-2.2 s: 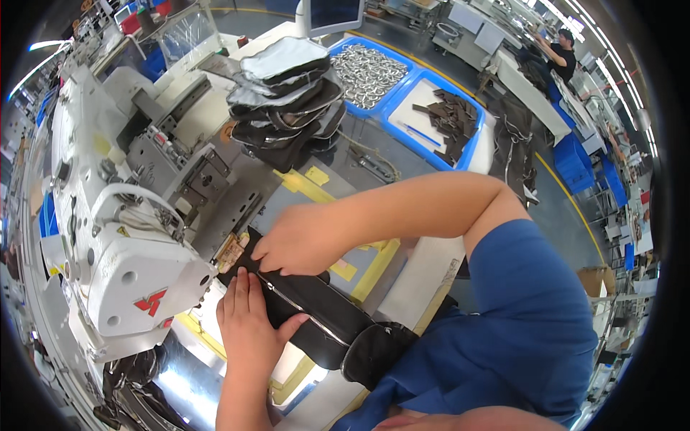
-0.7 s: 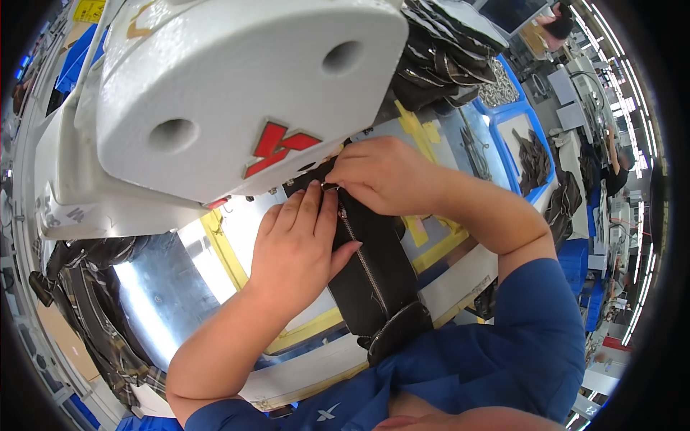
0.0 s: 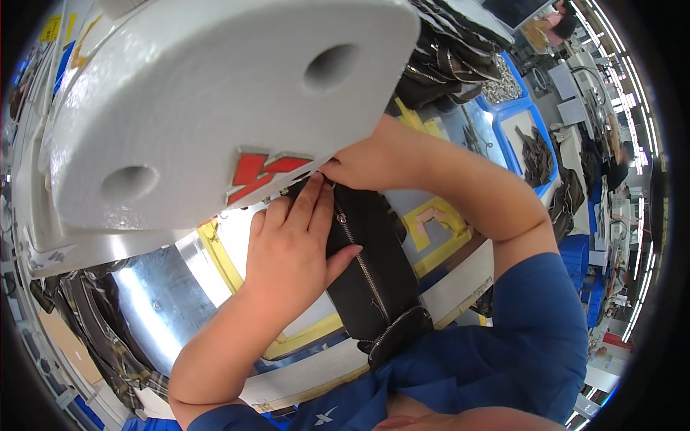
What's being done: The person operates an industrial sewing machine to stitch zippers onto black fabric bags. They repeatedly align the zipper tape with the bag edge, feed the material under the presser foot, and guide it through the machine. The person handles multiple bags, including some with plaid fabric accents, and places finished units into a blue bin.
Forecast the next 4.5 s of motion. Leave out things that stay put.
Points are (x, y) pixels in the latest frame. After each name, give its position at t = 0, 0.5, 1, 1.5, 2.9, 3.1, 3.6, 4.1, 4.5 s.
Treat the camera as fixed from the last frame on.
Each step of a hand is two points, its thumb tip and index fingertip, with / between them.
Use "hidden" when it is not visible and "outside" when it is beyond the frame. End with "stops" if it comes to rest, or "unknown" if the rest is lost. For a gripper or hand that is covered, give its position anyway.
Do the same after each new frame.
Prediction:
left hand: (346, 251)/(325, 190) (342, 246)/(322, 191) (334, 242)/(314, 192) (323, 232)/(297, 191) (350, 258)/(296, 186) (352, 261)/(298, 186) (350, 256)/(292, 181) (351, 261)/(294, 175) (349, 259)/(294, 175)
right hand: (324, 163)/(328, 157) (348, 189)/(335, 177) (336, 193)/(327, 176) (321, 188)/(316, 181) (329, 229)/(319, 175) (329, 225)/(319, 175) (334, 216)/(319, 171) (326, 220)/(318, 173) (326, 220)/(316, 171)

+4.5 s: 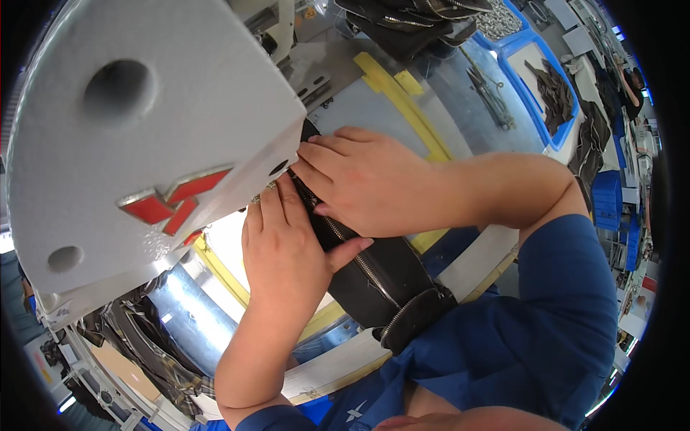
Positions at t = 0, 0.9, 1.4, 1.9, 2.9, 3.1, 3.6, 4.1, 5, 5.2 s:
black zip pocket with grey lining: outside outside outside (353, 257) (345, 282) (346, 283) (349, 281) (354, 279) (312, 221) (309, 222)
left hand: (359, 244)/(279, 171) (344, 264)/(266, 184) (290, 228)/(263, 207) (304, 236)/(286, 207) (304, 268)/(290, 249) (308, 262)/(296, 251) (303, 255)/(296, 249) (307, 251)/(301, 245) (252, 184)/(239, 169) (250, 186)/(241, 169)
right hand: (324, 209)/(301, 162) (346, 243)/(349, 227) outside (354, 245)/(360, 225) (341, 250)/(341, 243) (338, 250)/(340, 242) (336, 245)/(329, 236) (330, 247)/(331, 236) (287, 159)/(302, 149) (288, 157)/(301, 149)

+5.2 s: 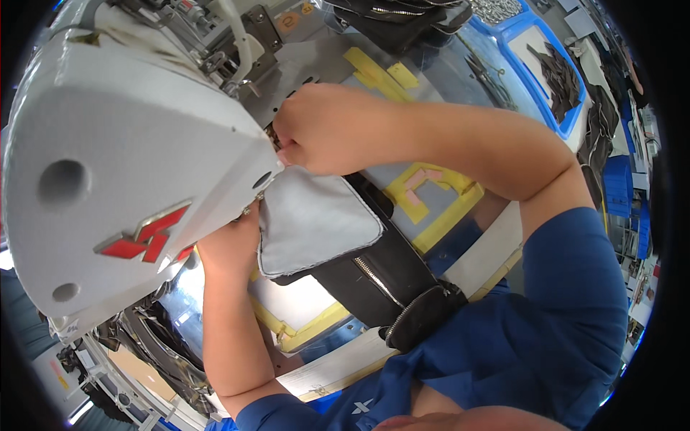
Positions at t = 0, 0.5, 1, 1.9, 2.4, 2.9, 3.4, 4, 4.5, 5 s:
black zip pocket with grey lining: (316, 219) (301, 216) (312, 211) (319, 194) (319, 193) (326, 196) (335, 199) stops
left hand: (253, 185)/(244, 169) (243, 179)/(232, 166) (246, 180)/(236, 165) (255, 190)/(252, 171) (257, 188)/(247, 176) (254, 232)/(242, 214) (346, 255)/(313, 227) (353, 265)/(330, 206) stops
right hand: (290, 154)/(304, 145) (279, 154)/(292, 140) (285, 150)/(296, 139) (296, 142)/(312, 131) (299, 144)/(313, 134) (300, 143)/(311, 133) (307, 139)/(322, 130) (308, 141)/(320, 133) (316, 139)/(326, 136) (313, 137)/(320, 133)

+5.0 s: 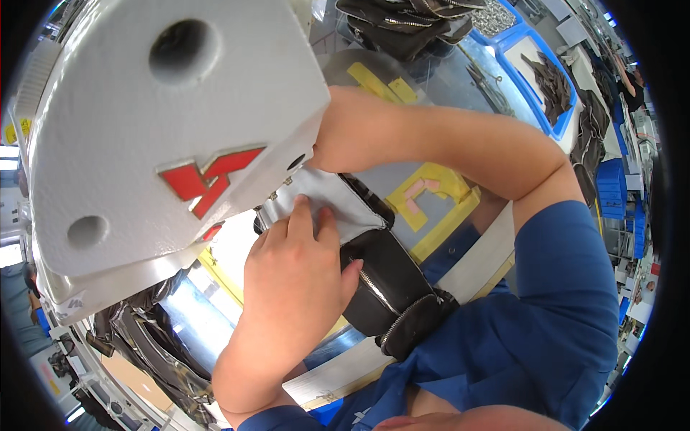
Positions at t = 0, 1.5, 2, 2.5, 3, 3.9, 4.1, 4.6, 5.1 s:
black zippered bag panel with pocket: (375, 282) (375, 282) (380, 293) (478, 330) (609, 296) hidden hidden (599, 160) hidden
black zip pocket with grey lining: (332, 205) (314, 199) (324, 194) (413, 188) (618, 130) hidden hidden hidden hidden
right hand: (309, 147)/(316, 143) (306, 140)/(315, 131) (382, 181)/(341, 177) (463, 171)/(452, 162) (629, 164)/(634, 158) unknown

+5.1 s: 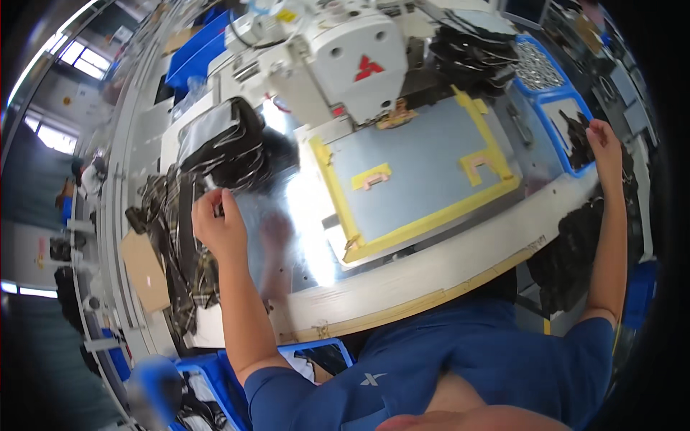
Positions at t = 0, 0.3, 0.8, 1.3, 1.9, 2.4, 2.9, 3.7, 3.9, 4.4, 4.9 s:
black zippered panel with plaid lining: hidden (191, 204) (190, 203) (189, 199) (150, 166) (424, 194) (414, 188) (417, 170) (414, 170) (414, 176) (406, 172)
left hand: (226, 192)/(220, 193) (196, 220)/(185, 226) (197, 223)/(183, 228) (195, 214)/(187, 222) (150, 202)/(146, 219) (386, 179)/(405, 154) (412, 175)/(405, 154) (421, 230)/(412, 174) (422, 224)/(415, 189) (409, 209)/(426, 207) (398, 221)/(420, 219)
right hand: (591, 131)/(592, 126) (540, 137)/(538, 126) (494, 148)/(490, 134) (469, 168)/(467, 157) (430, 210)/(422, 177) (437, 262)/(414, 246) (420, 160)/(401, 141) (437, 187)/(411, 157) (435, 185)/(416, 165) (427, 195)/(414, 190) (428, 184)/(424, 167)

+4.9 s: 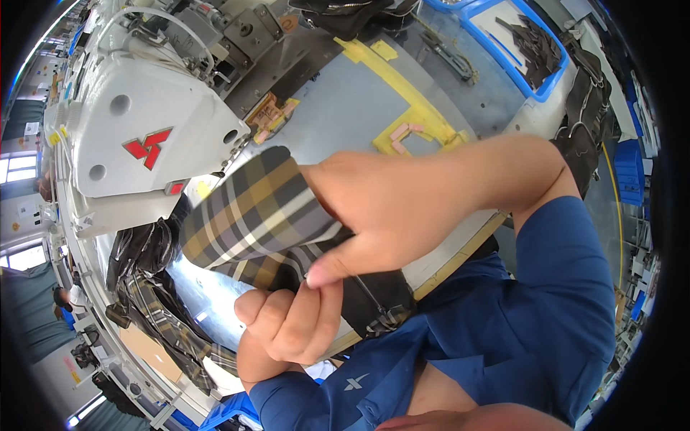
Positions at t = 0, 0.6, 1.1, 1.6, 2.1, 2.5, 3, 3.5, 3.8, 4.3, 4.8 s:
black zippered panel with plaid lining: (286, 232) (293, 228) (296, 229) (310, 260) (296, 270) (326, 306) (296, 288) (290, 279) (291, 280) (311, 271) (309, 273)
left hand: (310, 276)/(329, 277) (315, 275)/(333, 269) (313, 286)/(327, 286) (282, 286)/(294, 288) (313, 302)/(332, 314) (306, 301)/(311, 308) (299, 348)/(247, 317) (300, 319)/(293, 318) (307, 314)/(308, 317) (317, 316)/(310, 319) (328, 319)/(308, 317)
right hand: (307, 265)/(304, 219) (323, 264)/(332, 228) (310, 263)/(313, 232) (337, 257)/(286, 229) (344, 275)/(343, 261) (349, 282)/(320, 279) (347, 290)/(344, 278) (346, 309)/(356, 300) (354, 316)/(361, 310) (364, 321)/(366, 305) (359, 314)/(357, 305)

